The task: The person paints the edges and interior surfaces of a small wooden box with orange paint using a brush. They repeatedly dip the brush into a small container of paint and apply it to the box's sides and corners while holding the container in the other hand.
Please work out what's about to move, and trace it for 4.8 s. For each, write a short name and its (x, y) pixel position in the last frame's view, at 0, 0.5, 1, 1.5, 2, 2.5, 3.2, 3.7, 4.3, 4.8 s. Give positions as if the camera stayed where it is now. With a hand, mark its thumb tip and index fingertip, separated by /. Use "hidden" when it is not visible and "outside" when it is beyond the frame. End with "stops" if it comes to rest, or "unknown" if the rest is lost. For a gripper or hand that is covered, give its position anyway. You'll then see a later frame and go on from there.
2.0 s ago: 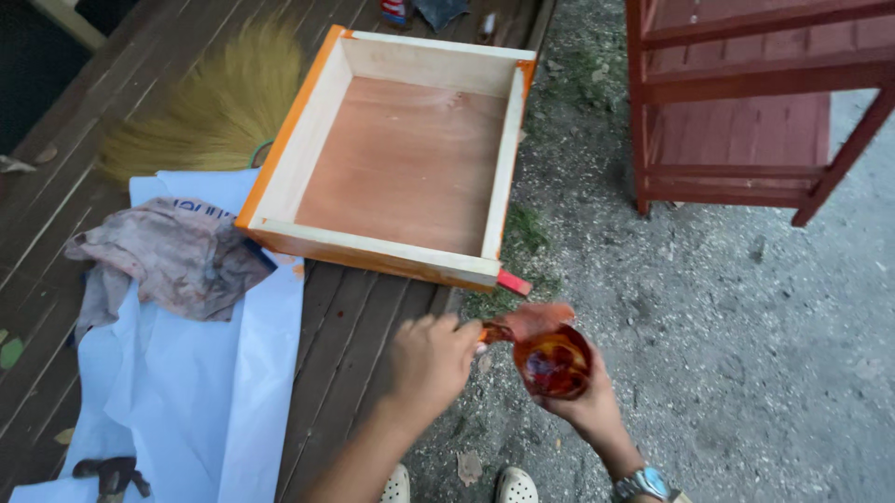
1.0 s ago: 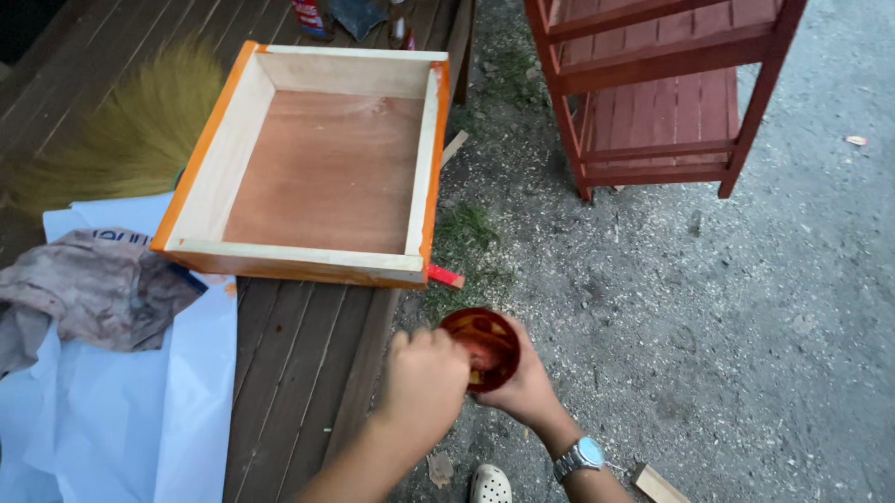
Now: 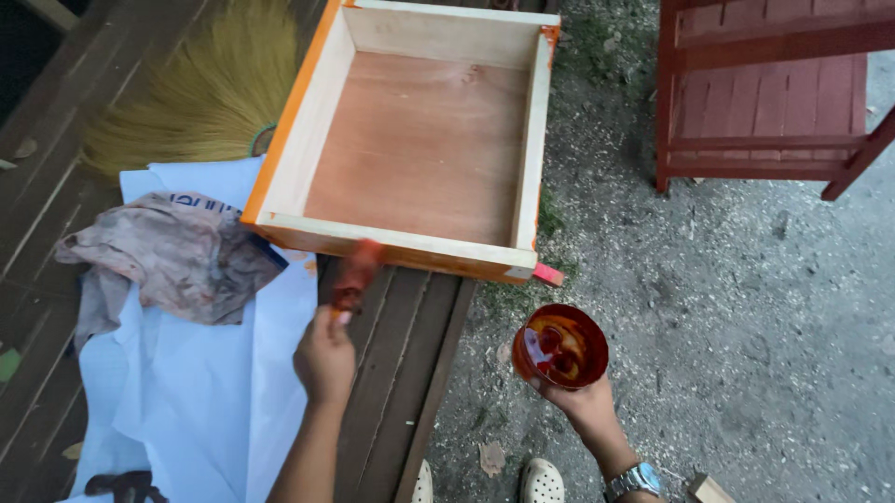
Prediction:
cloth-wrapped paintbrush: (352, 284) (482, 290) (503, 286) (405, 287) (472, 277) (289, 267) (434, 285) (416, 303) (461, 295) (448, 304)
small plastic paint container: (561, 348) (632, 345) (651, 353) (661, 370) (614, 373) (557, 352) (590, 359) (574, 357) (589, 355) (605, 357)
left hand: (340, 314)/(334, 313) (508, 324)/(500, 318) (484, 321)/(478, 318) (396, 319)/(389, 313) (435, 300)/(433, 298) (288, 298)/(279, 302) (458, 301)/(457, 301) (410, 329)/(411, 335) (463, 305)/(484, 320) (433, 320)/(421, 330)
right hand: (535, 385)/(559, 336) (605, 382)/(623, 337) (626, 388)/(641, 342) (633, 406)/(653, 358) (583, 407)/(610, 356) (528, 389)/(552, 344) (560, 395)/(585, 344) (546, 393)/(569, 348) (561, 392)/(583, 345) (576, 395)/(601, 346)

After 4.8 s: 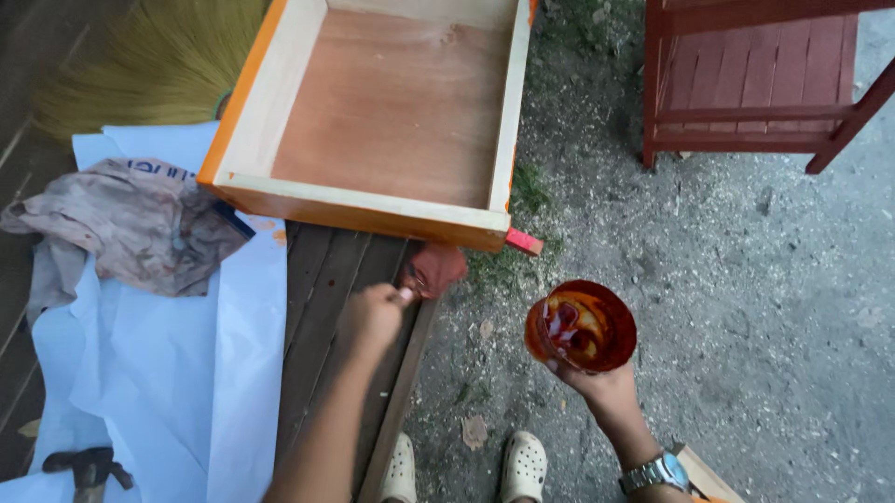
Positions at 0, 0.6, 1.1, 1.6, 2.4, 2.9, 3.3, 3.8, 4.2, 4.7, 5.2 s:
cloth-wrapped paintbrush: (425, 277) (362, 267) (430, 266) (356, 261) (359, 231) (490, 254) (488, 292) (455, 264) (442, 262) (448, 244) (491, 217)
small plastic paint container: (582, 327) (571, 330) (562, 328) (556, 325) (571, 326) (614, 341) (619, 344) (618, 340) (620, 334) (613, 331) (591, 312)
left hand: (410, 292)/(398, 303) (358, 278)/(354, 295) (442, 284)/(443, 298) (343, 277)/(332, 285) (378, 269)/(376, 269) (504, 311)/(489, 292) (466, 334)/(459, 329) (428, 296)/(421, 296) (413, 292)/(408, 292) (420, 267)/(410, 269) (455, 228)/(441, 244)
right hand: (552, 365)/(578, 317) (540, 369)/(566, 321) (534, 367)/(558, 318) (527, 364)/(550, 318) (542, 364)/(569, 315) (585, 375)/(605, 329) (591, 383)/(613, 332) (589, 377)/(613, 324) (592, 370)/(616, 321) (581, 367)/(608, 319) (555, 349)/(587, 298)

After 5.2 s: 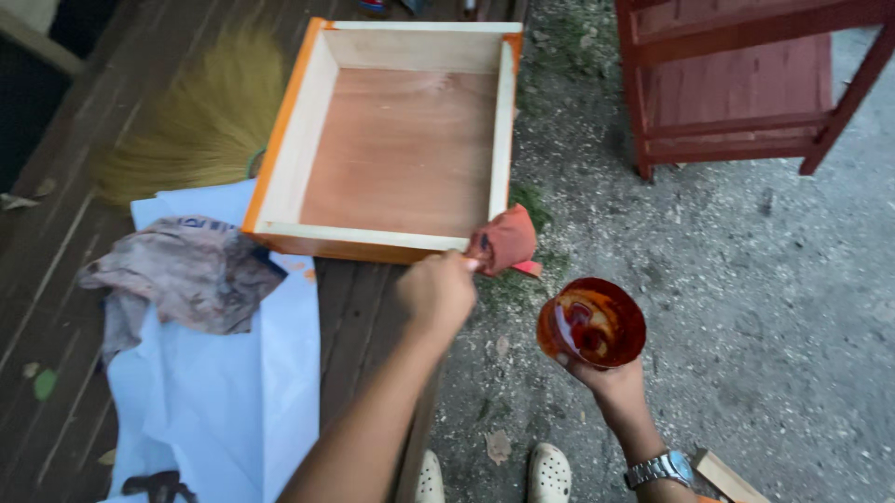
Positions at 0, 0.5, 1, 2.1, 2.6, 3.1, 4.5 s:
cloth-wrapped paintbrush: (495, 246) (318, 240) (292, 238) (261, 229) (252, 223) (354, 240) (343, 263)
small plastic paint container: (592, 324) (537, 306) (495, 282) (510, 252) (519, 240) (552, 242) (562, 240)
left hand: (464, 258)/(453, 272) (292, 249)/(284, 264) (306, 273)/(301, 275) (242, 261)/(241, 259) (243, 266)/(242, 268) (348, 282)/(349, 282) (346, 279)/(349, 292)
right hand: (562, 360)/(588, 312) (509, 344)/(531, 301) (469, 325)/(488, 280) (496, 295)/(504, 248) (503, 283)/(513, 234) (534, 283)/(545, 234) (544, 281)/(553, 232)

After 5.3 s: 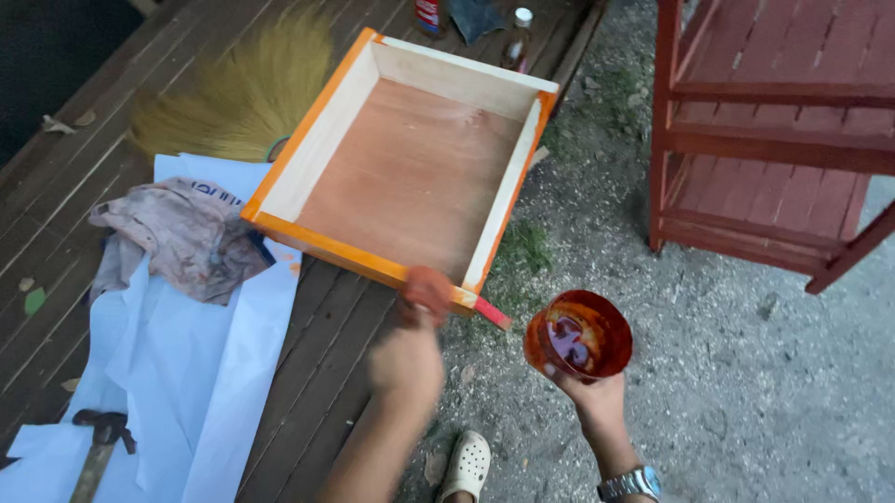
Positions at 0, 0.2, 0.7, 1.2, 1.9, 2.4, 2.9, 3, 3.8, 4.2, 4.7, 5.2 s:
cloth-wrapped paintbrush: (422, 299) (441, 307) (422, 299) (412, 278) (399, 293) (278, 237) (458, 306) (462, 301) (525, 118) (485, 208) (492, 189) (525, 114)
small plastic paint container: (579, 337) (571, 335) (569, 333) (572, 325) (536, 305) (498, 277) (587, 287) (595, 291) (598, 223) (596, 207) (572, 217) (586, 247)
left hand: (418, 330)/(415, 306) (425, 343)/(427, 314) (414, 325)/(417, 308) (400, 308)/(404, 291) (377, 329)/(387, 301) (268, 259)/(273, 247) (426, 339)/(449, 306) (431, 338)/(451, 306) (523, 127)/(518, 137) (472, 230)/(473, 219) (487, 218)/(483, 192) (519, 126)/(516, 136)
right hand: (548, 368)/(574, 326) (540, 369)/(567, 328) (538, 367)/(564, 325) (540, 357)/(569, 320) (506, 339)/(533, 292) (463, 308)/(493, 272) (548, 304)/(592, 280) (556, 306)/(595, 282) (568, 246)/(595, 220) (569, 230)/(599, 204) (545, 241)/(569, 215) (561, 270)/(585, 243)

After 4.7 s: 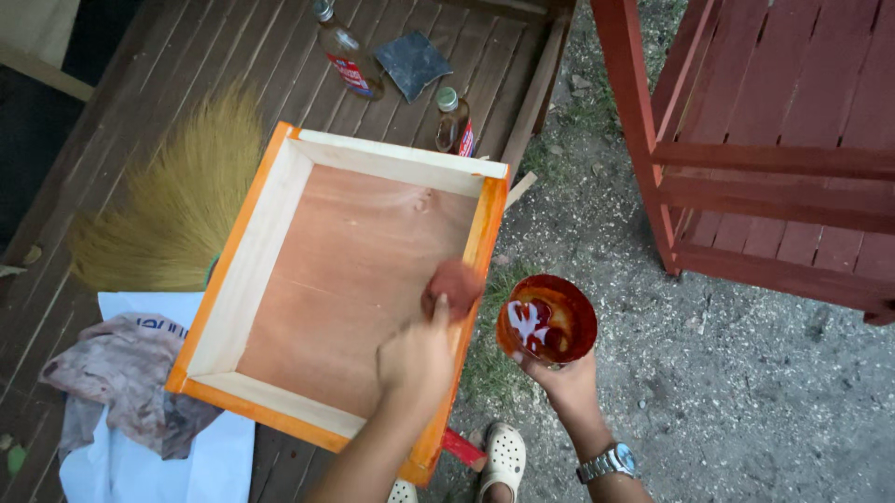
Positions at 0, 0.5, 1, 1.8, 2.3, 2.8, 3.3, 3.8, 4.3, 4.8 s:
cloth-wrapped paintbrush: (449, 295) (481, 187) (449, 312) (411, 453) (423, 396) (501, 175) (508, 233) (443, 380) (424, 256) (456, 199)
small plastic paint container: (547, 320) (569, 352) (570, 387) (560, 485) (565, 430) (601, 382) (598, 375) (609, 380) (614, 381) (613, 355)
left hand: (446, 335)/(440, 298) (475, 205)/(475, 211) (437, 344)/(438, 347) (377, 493)/(399, 462) (396, 441)/(410, 408) (463, 201)/(468, 162) (496, 235)/(484, 234) (454, 437)/(444, 408) (467, 288)/(461, 291) (484, 229)/(478, 228)
right hand: (516, 357)/(545, 313) (540, 388)/(569, 343) (530, 423)/(572, 380) outside/(560, 472) (526, 460)/(567, 421) (565, 417)/(612, 372) (561, 410)/(609, 365) (569, 414)/(613, 371) (574, 418)/(620, 373) (578, 391)/(620, 345)

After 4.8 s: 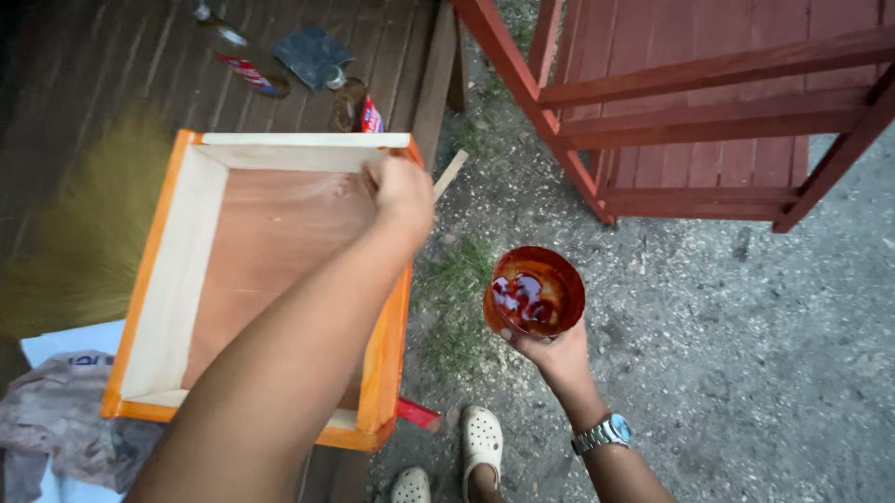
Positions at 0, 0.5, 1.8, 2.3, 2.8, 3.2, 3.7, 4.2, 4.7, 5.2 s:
cloth-wrapped paintbrush: (371, 177) (384, 392) (110, 422) (159, 300) (196, 168) (188, 119) (202, 145) (200, 153) (305, 158) (349, 159)
small plastic paint container: (534, 293) (499, 300) (250, 340) (257, 299) (322, 207) (359, 201) (387, 193) (413, 192) (415, 183) (459, 175)
left hand: (404, 202)/(399, 203) (400, 426)/(393, 430) (104, 478)/(103, 439) (157, 329)/(158, 319) (192, 194)/(197, 198) (182, 159)/(180, 145) (204, 188)/(191, 162) (204, 197)/(201, 187) (300, 204)/(305, 183) (332, 188)/(329, 181)
right hand: (507, 332)/(540, 284) (468, 344)/(500, 293) (235, 388)/(253, 342) (241, 343)/(256, 299) (309, 245)/(327, 201) (343, 243)/(357, 200) (369, 233)/(385, 190) (394, 232)/(410, 195) (393, 222)/(417, 182) (430, 207)/(460, 164)

